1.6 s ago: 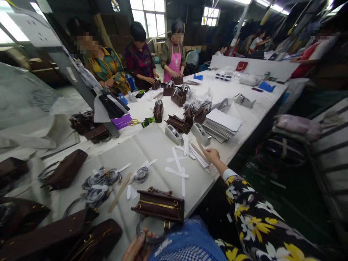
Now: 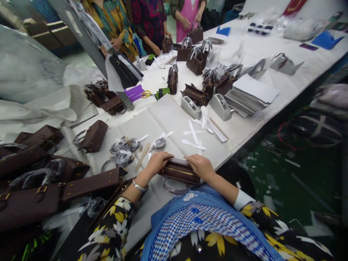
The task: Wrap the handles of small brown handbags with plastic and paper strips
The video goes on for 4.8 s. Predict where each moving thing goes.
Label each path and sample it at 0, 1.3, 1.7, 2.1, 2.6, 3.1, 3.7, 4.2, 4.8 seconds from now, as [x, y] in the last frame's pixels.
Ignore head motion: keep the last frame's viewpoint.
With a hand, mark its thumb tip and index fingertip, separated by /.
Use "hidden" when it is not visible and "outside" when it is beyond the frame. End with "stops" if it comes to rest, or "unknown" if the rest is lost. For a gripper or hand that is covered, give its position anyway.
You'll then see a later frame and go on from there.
long cardboard strip: [178, 161] [179, 165] [180, 165] [182, 165] [183, 164] [186, 165] [180, 162] [177, 163] [174, 163]
left hand: [169, 159]/[173, 157] [173, 166]/[178, 165] unknown
right hand: [189, 161]/[184, 158] [186, 166]/[184, 168] unknown

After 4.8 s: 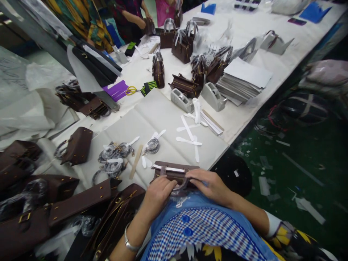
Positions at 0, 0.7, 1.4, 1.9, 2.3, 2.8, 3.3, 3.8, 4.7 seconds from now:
small brown handbag: [175, 176] [178, 168] [177, 160] [177, 162] [175, 165] [167, 172] [172, 166] [169, 168] [170, 165]
long cardboard strip: [187, 128] [187, 128] [187, 128] [190, 130] [185, 151] [190, 155] [180, 176] [170, 176] [172, 171]
left hand: [172, 188]/[178, 182] [165, 173]/[166, 169] [175, 170]/[169, 158] [171, 167]/[168, 151] [171, 174]/[176, 165] [185, 190]/[187, 178] [165, 170]/[164, 163] [165, 171]/[163, 161] [169, 174]/[167, 161]
right hand: [193, 182]/[184, 176] [198, 147]/[195, 145] [188, 131]/[188, 130] [191, 131]/[188, 131] [194, 150]/[188, 147] [197, 163]/[194, 162] [190, 159]/[185, 161] [178, 164]/[178, 164] [181, 164]/[175, 164]

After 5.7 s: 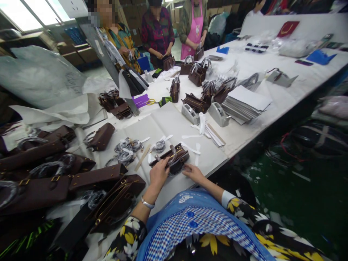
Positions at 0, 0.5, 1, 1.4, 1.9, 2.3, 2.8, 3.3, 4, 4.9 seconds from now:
small brown handbag: [173, 159] [172, 159] [173, 159] [176, 159] [180, 151] [181, 152] stops
white paper tie with rounded ends: [191, 149] [191, 149] [191, 149] [186, 145] [183, 146] [184, 144] [196, 151] [187, 161] [181, 152] [177, 152]
right hand: [182, 169]/[183, 165] [182, 162]/[180, 166] [175, 151]/[174, 155] [189, 145]/[189, 144] [188, 146]/[188, 145] [189, 145]/[187, 145] [192, 147]/[193, 149] [177, 153]/[177, 155] [191, 152]/[185, 149] [181, 149]/[185, 154]

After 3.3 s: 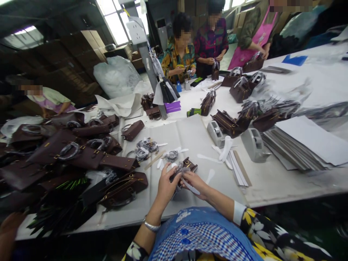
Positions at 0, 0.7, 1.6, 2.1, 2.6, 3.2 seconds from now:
white paper tie with rounded ends: [188, 185] [183, 174] [179, 173] [180, 170] [177, 171] [180, 174]
left hand: [179, 173]/[177, 167] [177, 171]/[178, 170] [176, 169]/[176, 168] [177, 172]/[179, 170] [176, 170]/[170, 161] [175, 169]/[175, 165]
right hand: [180, 173]/[179, 175] [190, 181]/[187, 174] [183, 173]/[185, 179] [181, 171]/[180, 174] [181, 173]/[177, 174] [192, 176]/[188, 176]

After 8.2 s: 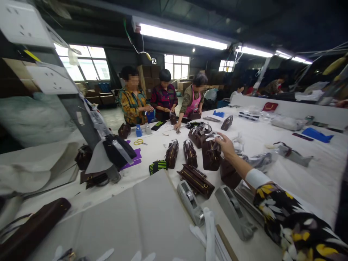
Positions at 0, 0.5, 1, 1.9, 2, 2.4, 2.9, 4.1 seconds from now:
small brown handbag: [211, 154] outside outside outside outside outside outside outside
long cardboard strip: hidden hidden hidden hidden hidden [226, 253] outside [236, 253]
right hand: [215, 138]/[216, 134] [206, 225]/[195, 206] outside outside outside outside/[231, 260] [235, 258]/[234, 257] [241, 258]/[238, 257]

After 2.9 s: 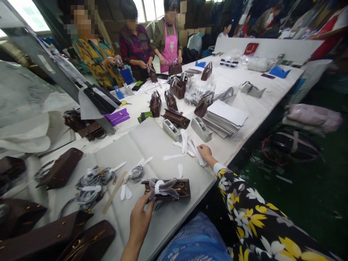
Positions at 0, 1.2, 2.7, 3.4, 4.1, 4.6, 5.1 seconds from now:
long cardboard strip: [196, 150] [198, 144] [181, 186] [177, 189] [174, 193] hidden hidden
left hand: [154, 200]/[153, 193] [154, 200]/[153, 192] [155, 189]/[156, 191] [145, 200]/[151, 192] [154, 193]/[154, 195] [145, 202]/[146, 197] [147, 208]/[149, 205]
right hand: [198, 147]/[198, 148] [200, 144]/[200, 145] [187, 190]/[184, 186] [190, 192]/[187, 192] [178, 198]/[172, 186] [180, 201]/[177, 198] [181, 203]/[180, 202]

